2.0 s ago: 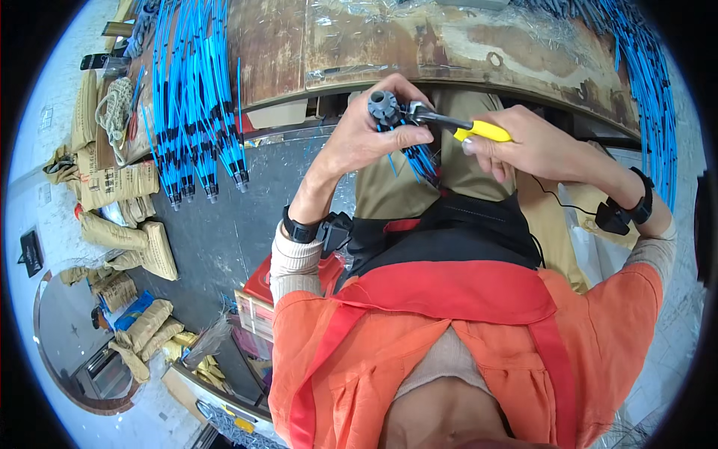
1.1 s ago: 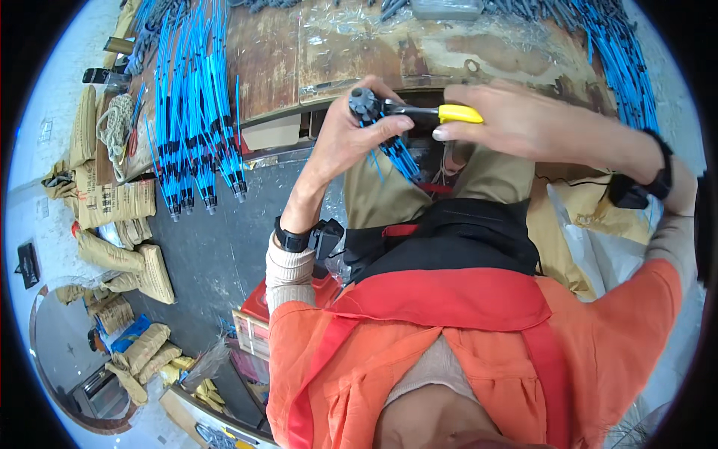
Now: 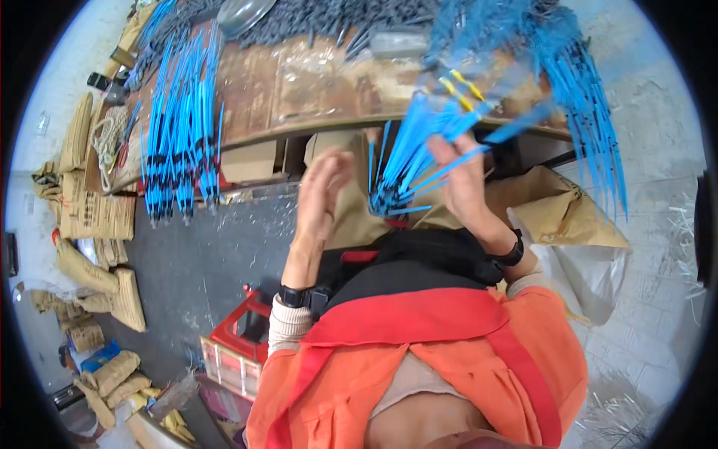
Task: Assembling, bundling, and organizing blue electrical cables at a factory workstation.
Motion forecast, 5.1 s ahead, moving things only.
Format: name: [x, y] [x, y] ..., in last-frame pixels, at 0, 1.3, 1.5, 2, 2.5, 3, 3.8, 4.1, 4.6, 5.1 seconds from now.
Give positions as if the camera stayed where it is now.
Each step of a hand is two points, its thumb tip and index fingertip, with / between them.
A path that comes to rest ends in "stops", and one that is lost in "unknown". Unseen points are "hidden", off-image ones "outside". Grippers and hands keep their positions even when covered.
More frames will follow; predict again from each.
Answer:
blue umbrella rib assembly: [424, 140] [375, 173] [389, 175] [388, 169] [372, 134] [369, 135] [369, 175] [385, 189] [378, 193] [373, 201]
gray plastic notched runner: hidden hidden hidden hidden hidden hidden hidden [377, 185] [390, 194] [385, 202]
left hand: [331, 160]/[340, 153] [349, 176]/[362, 175] [363, 171]/[376, 172] [382, 192]/[380, 184] [369, 170]/[369, 170] [361, 185]/[363, 178] [361, 207]/[363, 195] [376, 215]/[378, 197] [375, 224]/[378, 203] [373, 223]/[374, 199]
right hand: [429, 145]/[417, 128] [384, 176]/[369, 172] [403, 181]/[391, 171] [397, 182]/[387, 172] [462, 112]/[451, 104] [447, 14]/[456, 13] [370, 116]/[372, 106] [377, 167]/[373, 166] [388, 176]/[380, 181] [386, 187]/[382, 190]

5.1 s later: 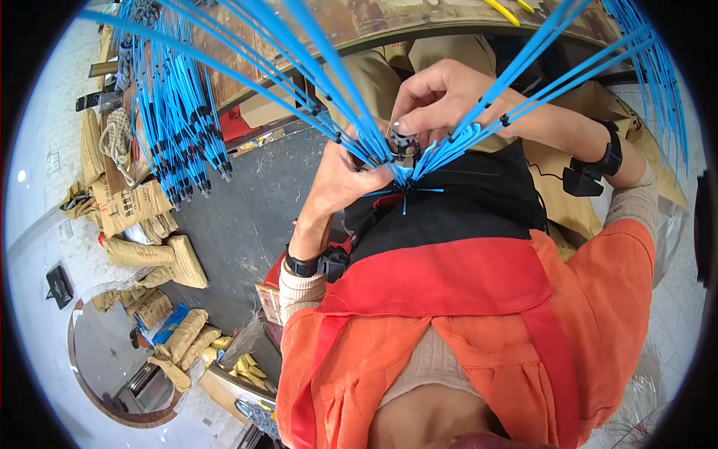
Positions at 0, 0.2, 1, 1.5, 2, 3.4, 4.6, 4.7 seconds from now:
blue umbrella rib assembly: [393, 140] [389, 140] [380, 102] [368, 130] [378, 139] [362, 110] [388, 102] [386, 99]
gray plastic notched runner: [404, 144] [404, 145] [384, 117] [378, 143] [373, 157] [381, 133] stops
left hand: [395, 168]/[394, 138] [393, 168]/[388, 141] [385, 138]/[373, 122] [343, 168]/[345, 146] [359, 158]/[356, 144] [376, 133]/[356, 107] [395, 143]/[387, 123] [397, 142]/[390, 122]
right hand: [402, 127]/[399, 128] [401, 137]/[399, 135] [400, 134]/[389, 95] [383, 158]/[374, 127] [389, 163]/[378, 136] [405, 136]/[384, 97] [413, 131]/[409, 128] [427, 117]/[418, 111]

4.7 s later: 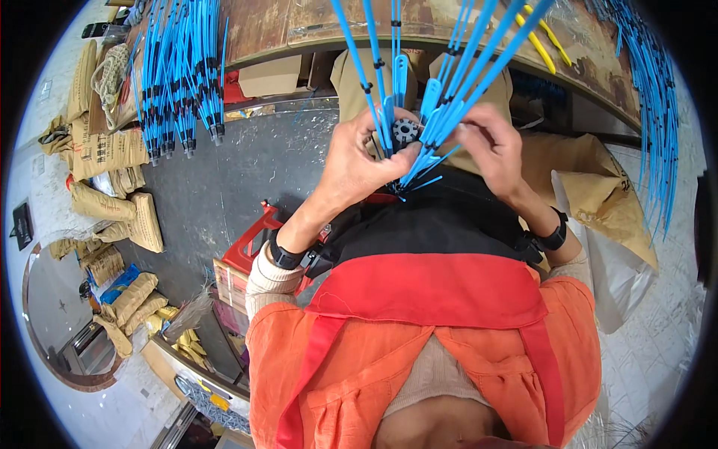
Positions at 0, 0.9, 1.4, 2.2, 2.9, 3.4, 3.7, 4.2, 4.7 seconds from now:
yellow-handled pliers: [538, 34] [531, 19] [547, 34] [465, 155] [439, 181] [440, 174] [427, 175] [431, 158] [446, 144]
blue umbrella rib assembly: [415, 103] [409, 36] [369, 38] [345, 118] [370, 151] [360, 143] [359, 141] [356, 125] [377, 81]
gray plastic notched runner: [405, 132] hidden hidden hidden [361, 173] [357, 167] [365, 165] hidden hidden
left hand: [415, 148]/[413, 126] [412, 104]/[412, 94] [392, 101]/[398, 99] [381, 149]/[381, 123] [400, 190]/[401, 146] [394, 184]/[394, 138] [393, 180]/[394, 139] [400, 186]/[408, 142] [408, 153]/[408, 111]
right hand: [451, 131]/[443, 124] [536, 52]/[543, 27] [530, 39]/[533, 31] [477, 150]/[449, 115] [458, 157]/[425, 133] [460, 160]/[432, 136] [441, 148]/[409, 126] [452, 160]/[430, 141] [454, 163]/[446, 136]

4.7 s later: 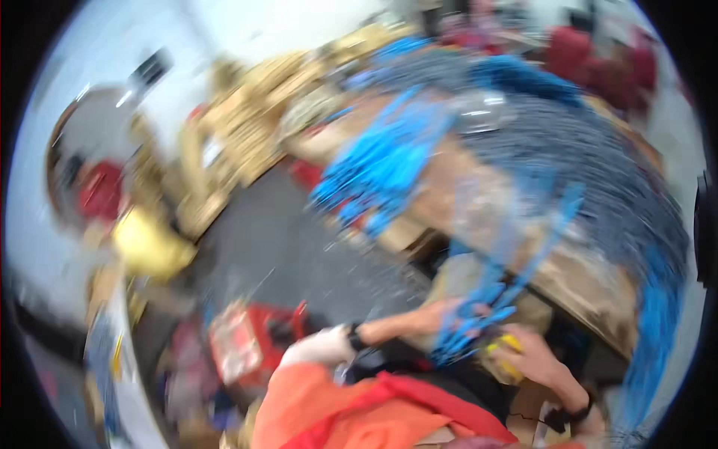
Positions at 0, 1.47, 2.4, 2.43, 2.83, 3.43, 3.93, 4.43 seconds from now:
yellow-handled pliers: [503, 340] [489, 349] [493, 361] [490, 357] [516, 313] [521, 310] [501, 331] [573, 303]
blue umbrella rib assembly: [488, 286] [483, 281] [473, 316] [472, 311] [406, 233] hidden hidden hidden
left hand: [477, 336]/[490, 314] [474, 323]/[482, 312] [465, 354]/[469, 340] [464, 352]/[467, 338] [427, 243]/[424, 240] [371, 98]/[361, 94] [332, 187]/[339, 197] [331, 232]/[337, 231]
right hand: [496, 357]/[501, 340] [498, 343]/[485, 362] [502, 362]/[509, 386] [499, 360]/[507, 382] [525, 317]/[506, 333] [521, 314]/[508, 328] [513, 331]/[495, 346] [562, 309]/[561, 310]

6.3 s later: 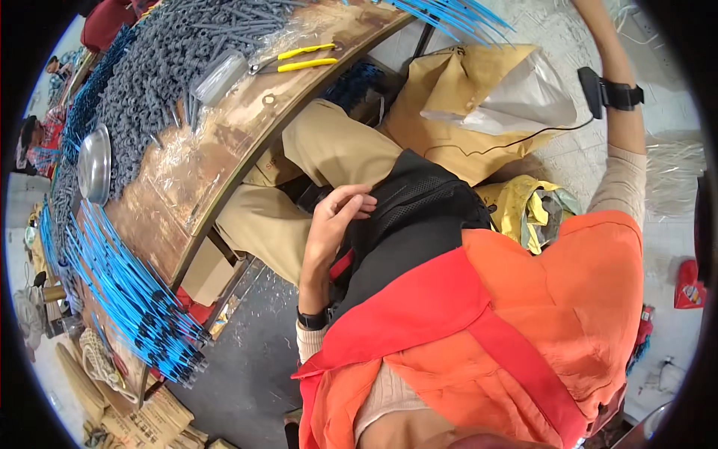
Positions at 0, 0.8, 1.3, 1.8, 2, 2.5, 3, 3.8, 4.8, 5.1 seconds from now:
white tie strap: hidden [435, 92] [426, 116] [405, 106] [397, 103] hidden hidden [260, 285] [251, 291] [152, 361]
left hand: [359, 196]/[367, 188] [324, 221]/[327, 216] [339, 245]/[345, 238] [329, 262]/[333, 251] [313, 271]/[312, 264] [333, 232]/[330, 229] [318, 226]/[319, 224] [280, 308]/[281, 291] [252, 320]/[252, 306] [152, 417]/[147, 403]
right hand: outside [443, 86]/[439, 77] [441, 126]/[433, 119] [399, 108]/[415, 104] [390, 102]/[410, 100] [410, 96]/[433, 101] [407, 91]/[428, 105] [262, 265]/[262, 272] [241, 261]/[245, 272] [140, 297]/[146, 308]

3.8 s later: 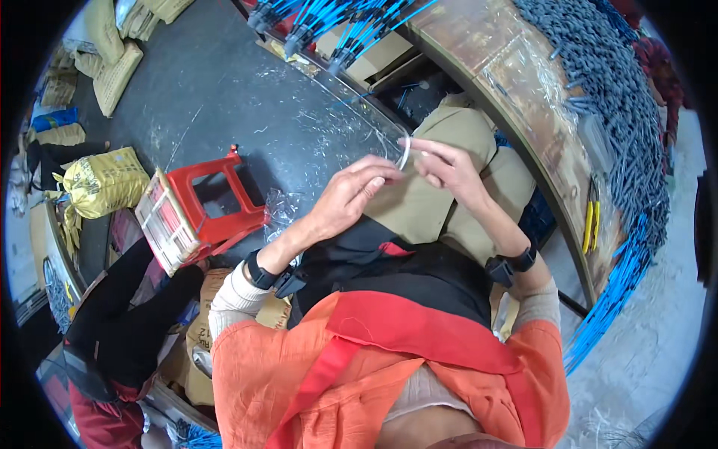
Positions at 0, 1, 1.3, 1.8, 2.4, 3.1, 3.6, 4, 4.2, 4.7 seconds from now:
large bundle of blue rib assemblies: [342, 20] [342, 20] [342, 20] [342, 20] outside [402, 58] [449, 28] hidden [651, 55] [555, 272]
white tie strap: [404, 148] [411, 144] outside outside outside [372, 138] [400, 112] [585, 72] [554, 89] [559, 259]
left hand: [382, 177]/[395, 174] [371, 138]/[390, 140] outside outside outside [348, 83]/[364, 89] [380, 42]/[402, 51] unknown
right hand: [428, 156]/[413, 148] [452, 142]/[432, 139] outside [410, 11]/[397, 16] outside/[360, 3] [421, 130]/[410, 133] [470, 111]/[456, 95] [651, 84]/[641, 69] [629, 107]/[613, 99] [593, 224]/[578, 215]

